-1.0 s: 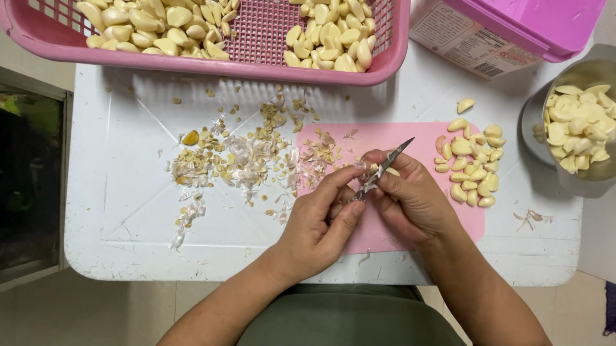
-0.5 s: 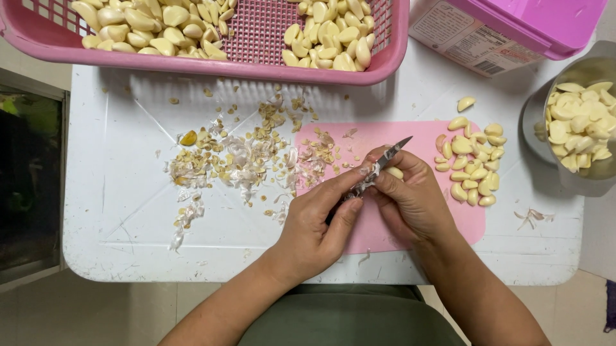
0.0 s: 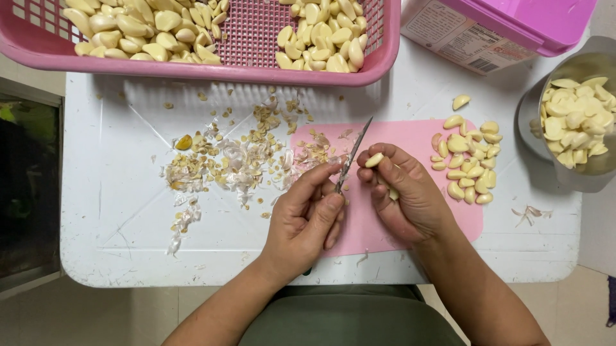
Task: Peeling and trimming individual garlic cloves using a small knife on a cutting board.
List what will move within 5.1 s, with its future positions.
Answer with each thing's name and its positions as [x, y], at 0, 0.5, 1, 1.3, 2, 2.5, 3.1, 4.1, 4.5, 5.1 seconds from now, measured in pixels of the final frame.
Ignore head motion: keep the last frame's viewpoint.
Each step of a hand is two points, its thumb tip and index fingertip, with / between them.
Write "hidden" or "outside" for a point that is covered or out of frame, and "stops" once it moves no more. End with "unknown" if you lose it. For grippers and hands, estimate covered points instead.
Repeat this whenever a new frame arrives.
small knife with dark green handle: [341, 183] [362, 186] [328, 176] [329, 177] [334, 175] [343, 177] [324, 173] [349, 190] [353, 191] [368, 197]
peeled garlic clove: [374, 160] [370, 163] [385, 134] hidden hidden hidden hidden hidden hidden hidden
peeled garlic clove: [394, 193] [390, 195] [408, 161] hidden hidden hidden hidden hidden hidden hidden
garlic clove with papery skin: hidden hidden hidden hidden hidden hidden hidden [353, 148] [369, 162] [372, 172]
left hand: [334, 197]/[343, 165] [353, 205]/[359, 170] [329, 191]/[333, 157] [329, 192]/[335, 160] [333, 193]/[340, 161] [341, 197]/[345, 169] [326, 188]/[329, 153] [343, 206]/[343, 163] [344, 211]/[351, 169] [357, 215]/[368, 175]
right hand: [383, 159]/[371, 151] [374, 162]/[365, 153] [391, 126]/[373, 123] outside outside outside outside [370, 149]/[357, 130] [383, 162]/[373, 141] [381, 182]/[370, 152]

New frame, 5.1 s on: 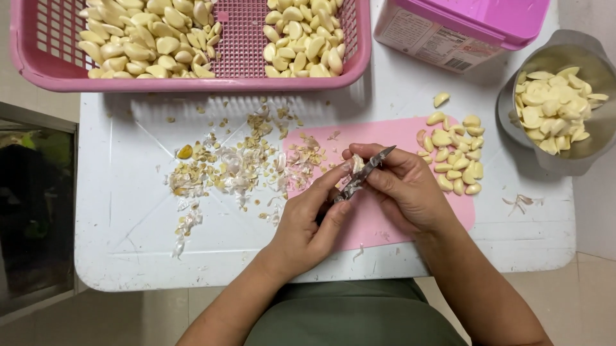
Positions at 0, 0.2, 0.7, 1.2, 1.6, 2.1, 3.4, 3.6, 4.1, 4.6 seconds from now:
small knife with dark green handle: [352, 185] [351, 185] [344, 182] [321, 192] [314, 168] [316, 167] [364, 189] [358, 181] [344, 179] [343, 178]
garlic clove with papery skin: [357, 164] [355, 166] [349, 165] [349, 167] [573, 92] hidden hidden hidden hidden hidden
wedge-shaped garlic clove: [441, 99] [441, 99] [441, 99] [441, 99] [441, 99] [441, 101] [371, 166] [370, 169] hidden hidden
slender garlic clove: [435, 118] [435, 118] [435, 118] [435, 118] [435, 118] [435, 118] [435, 118] [435, 118] [433, 122] [401, 138]
left hand: [344, 203]/[350, 164] [341, 201]/[349, 167] [339, 198]/[345, 171] [321, 184]/[328, 159] [313, 177]/[315, 161] [314, 177]/[317, 157] [355, 201]/[363, 166] [346, 195]/[361, 166] [341, 192]/[348, 161] [339, 192]/[345, 161]
right hand: [366, 172]/[355, 146] [362, 173]/[355, 152] [353, 176]/[348, 153] [357, 171]/[348, 151] [565, 102]/[593, 77] [458, 101]/[446, 87] [381, 165]/[376, 156] [376, 170]/[374, 159] [441, 122]/[438, 111] [407, 135]/[395, 133]

